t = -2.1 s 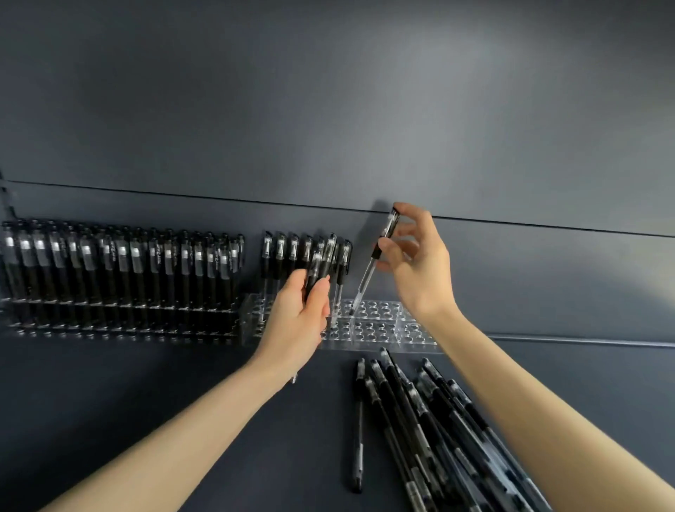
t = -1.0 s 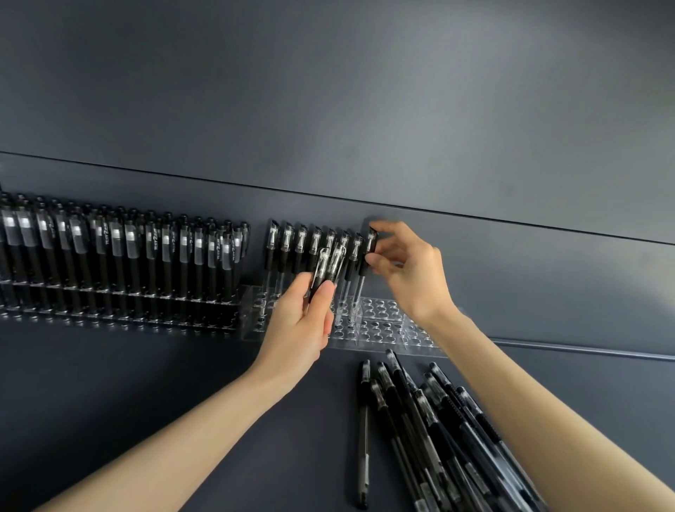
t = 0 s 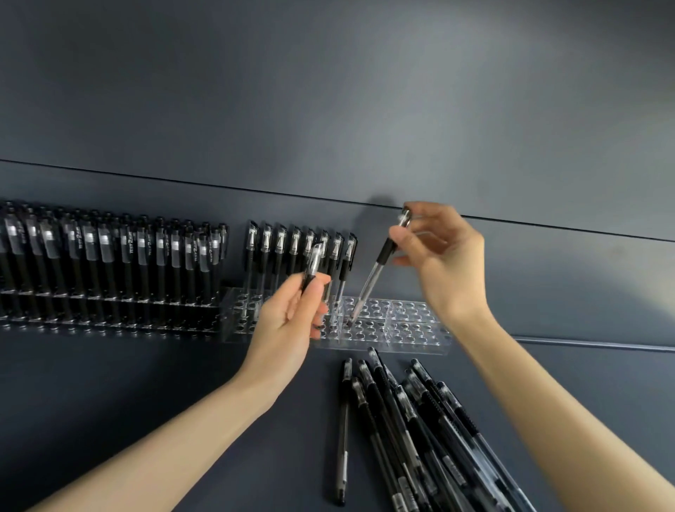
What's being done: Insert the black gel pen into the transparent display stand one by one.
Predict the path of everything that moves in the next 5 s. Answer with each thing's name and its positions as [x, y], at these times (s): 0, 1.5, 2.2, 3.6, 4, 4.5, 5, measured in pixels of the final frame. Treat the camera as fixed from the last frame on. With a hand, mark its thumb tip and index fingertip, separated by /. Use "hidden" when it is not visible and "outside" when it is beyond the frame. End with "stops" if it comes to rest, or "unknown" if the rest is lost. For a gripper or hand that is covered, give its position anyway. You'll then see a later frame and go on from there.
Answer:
black gel pen: [381, 264] [357, 277] stops
black gel pen: [310, 277] [347, 294] [385, 253] [371, 278] stops
black gel pen: hidden hidden hidden hidden hidden [346, 445] [385, 337]
black gel pen: hidden hidden hidden hidden hidden [338, 431] [378, 343]
left hand: [322, 284]/[338, 287] [347, 310]/[354, 317] [352, 338]/[352, 303] [384, 365]/[356, 344] [388, 420]/[336, 382] [361, 413]/[342, 430] [396, 351]/[408, 361]
right hand: [391, 229]/[403, 209] [349, 273]/[357, 250] [395, 224]/[404, 206] [409, 313]/[402, 316] [408, 416]/[389, 367] [410, 417]/[389, 368] [407, 316]/[406, 295]

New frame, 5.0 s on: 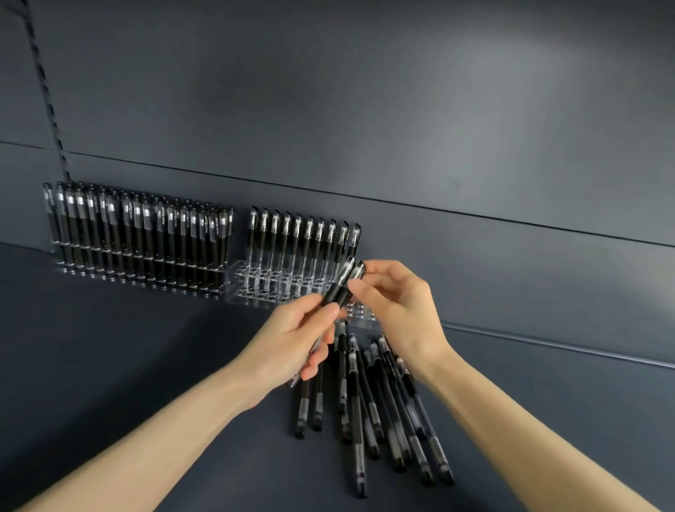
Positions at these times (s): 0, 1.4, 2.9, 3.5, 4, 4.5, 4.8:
black gel pen: [340, 301] [360, 261] stops
black gel pen: [328, 302] [325, 264] [371, 261] stops
black gel pen: hidden hidden hidden hidden hidden [308, 372] [303, 346]
black gel pen: hidden hidden hidden hidden hidden [307, 356] [289, 353]
left hand: [337, 307]/[349, 319] [318, 266]/[328, 272] [342, 305]/[348, 278] [346, 306]/[345, 288] [345, 362]/[306, 334] [314, 366]/[298, 369] [307, 339]/[294, 363]
right hand: [350, 281]/[355, 265] [370, 242]/[370, 224] [381, 247]/[378, 228] [391, 255]/[387, 243] [357, 360]/[353, 329] [353, 370]/[350, 338] [356, 365]/[352, 332]

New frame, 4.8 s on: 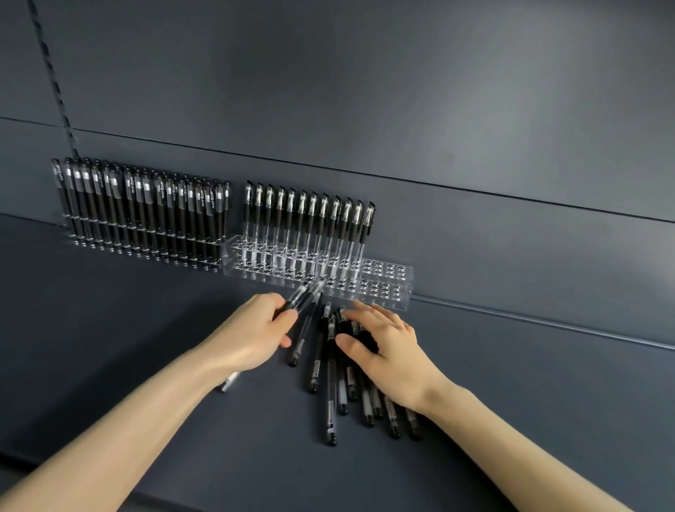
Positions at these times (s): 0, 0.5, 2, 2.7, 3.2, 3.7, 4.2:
black gel pen: [290, 315] [347, 278] [374, 240] stops
black gel pen: [276, 320] [333, 276] [336, 239] [401, 214] [387, 233] [385, 241] [385, 242]
left hand: [294, 307]/[280, 329] [354, 275]/[353, 285] [333, 238]/[344, 245] [353, 281]/[360, 259] [351, 285]/[356, 270] [352, 280]/[360, 263] [344, 311]/[325, 283]
right hand: [338, 332]/[339, 302] [364, 237]/[375, 231] [386, 220]/[388, 201] [415, 187]/[424, 169] [392, 214]/[398, 194] [391, 227]/[392, 204] [369, 276]/[366, 273]

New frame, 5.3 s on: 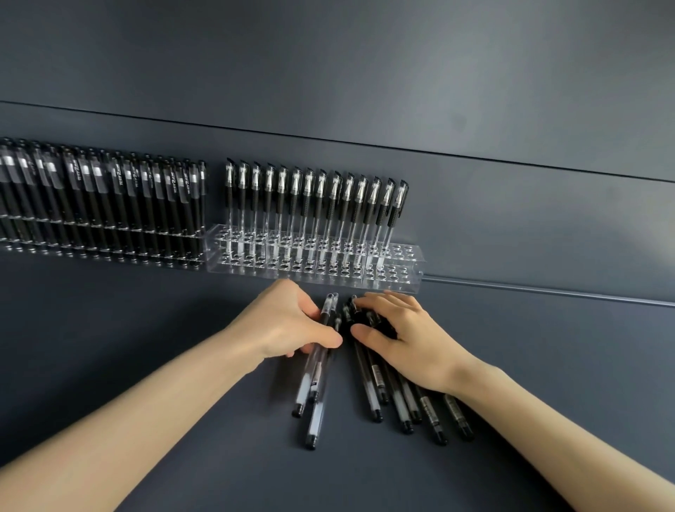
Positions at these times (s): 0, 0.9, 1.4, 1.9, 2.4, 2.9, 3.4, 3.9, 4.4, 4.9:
black gel pen: [314, 354] [430, 192] [409, 214] [404, 222] stops
black gel pen: [322, 343] [369, 224] [361, 224] [374, 233] [435, 206] [435, 203] [416, 222] stops
left hand: [342, 338]/[319, 336] [373, 224]/[377, 221] [362, 224]/[370, 227] [375, 235]/[382, 239] [388, 255]/[388, 238] [390, 272]/[389, 245] [388, 270]/[389, 243] [390, 270]/[392, 243] [389, 341]/[352, 305] [352, 349]/[333, 337]
right hand: [353, 321]/[351, 289] [440, 166]/[459, 139] [411, 193]/[420, 168] [419, 199]/[424, 182] [442, 174]/[463, 148] [445, 173]/[459, 157] [417, 198]/[421, 178] [429, 208]/[433, 183] [406, 311]/[398, 298] [388, 350]/[375, 312]

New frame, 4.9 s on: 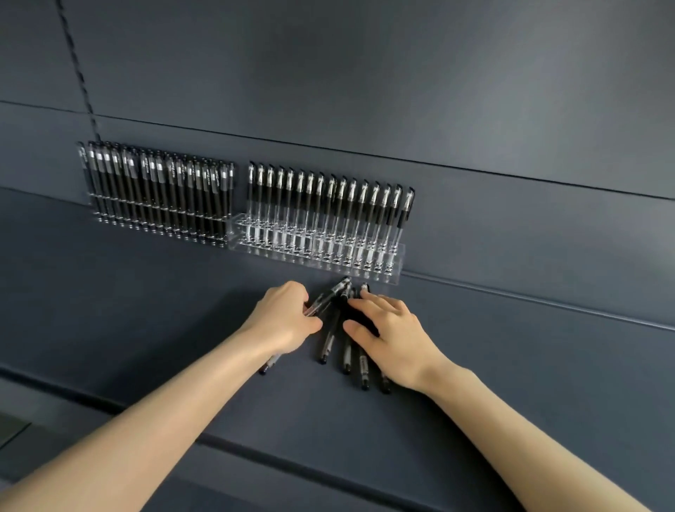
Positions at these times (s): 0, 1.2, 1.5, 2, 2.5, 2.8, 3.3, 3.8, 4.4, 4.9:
black gel pen: [320, 306] [248, 198] [253, 170] [243, 180] [248, 195] stops
black gel pen: [307, 315] [223, 200] [202, 190] [201, 190] [204, 194] [213, 198] [255, 169] [252, 189] [253, 199] [253, 199]
left hand: [319, 315]/[308, 305] [217, 199]/[222, 220] [198, 192]/[197, 212] [190, 189]/[200, 203] [197, 196]/[200, 209] [199, 198]/[212, 211] [215, 226]/[234, 221] [228, 244]/[244, 220] [235, 246]/[248, 221] [296, 295]/[303, 283]
right hand: [345, 318]/[346, 290] [257, 173]/[271, 153] [262, 151]/[267, 130] [247, 161]/[246, 140] [249, 179]/[248, 161] [234, 168]/[236, 158] [263, 146]/[269, 127] [251, 173]/[256, 153] [256, 183]/[257, 162] [320, 263]/[319, 261]

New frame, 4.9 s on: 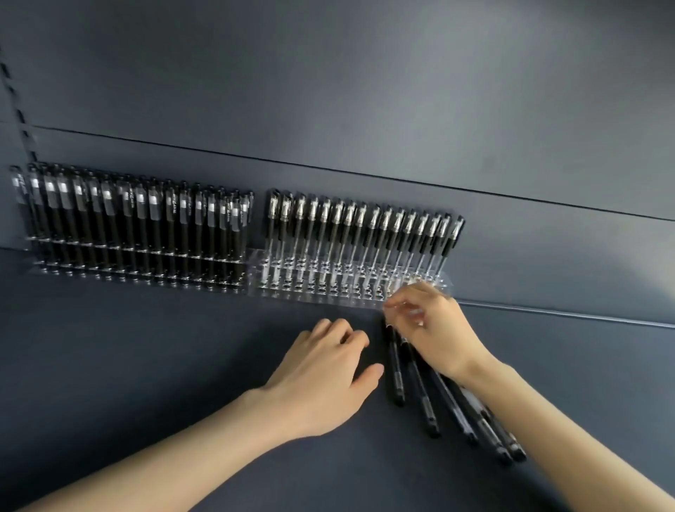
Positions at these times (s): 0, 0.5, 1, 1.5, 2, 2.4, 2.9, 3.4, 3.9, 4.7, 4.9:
black gel pen: hidden [395, 357] [400, 354] [338, 270] [301, 207] [295, 213] [293, 225] [293, 229] stops
black gel pen: hidden [392, 347] [394, 355] [305, 305] [246, 245] [248, 240] [253, 243] [264, 247] [318, 223] [306, 233] [305, 234]
left hand: [383, 356]/[369, 334] [415, 358]/[385, 342] [418, 349]/[391, 360] [327, 297]/[323, 289] [251, 245]/[260, 255] [250, 240]/[260, 238] [250, 244]/[261, 255] [262, 252]/[268, 260] [284, 282]/[289, 267] [293, 301]/[292, 256] [293, 301]/[293, 256]
right hand: [386, 309]/[380, 306] [434, 353]/[416, 328] [439, 331]/[429, 302] [351, 242]/[361, 234] [312, 185]/[319, 159] [303, 193]/[307, 169] [300, 209]/[295, 186] [304, 209]/[303, 198] [325, 184]/[341, 169] [311, 211]/[310, 186] [311, 216]/[308, 189]

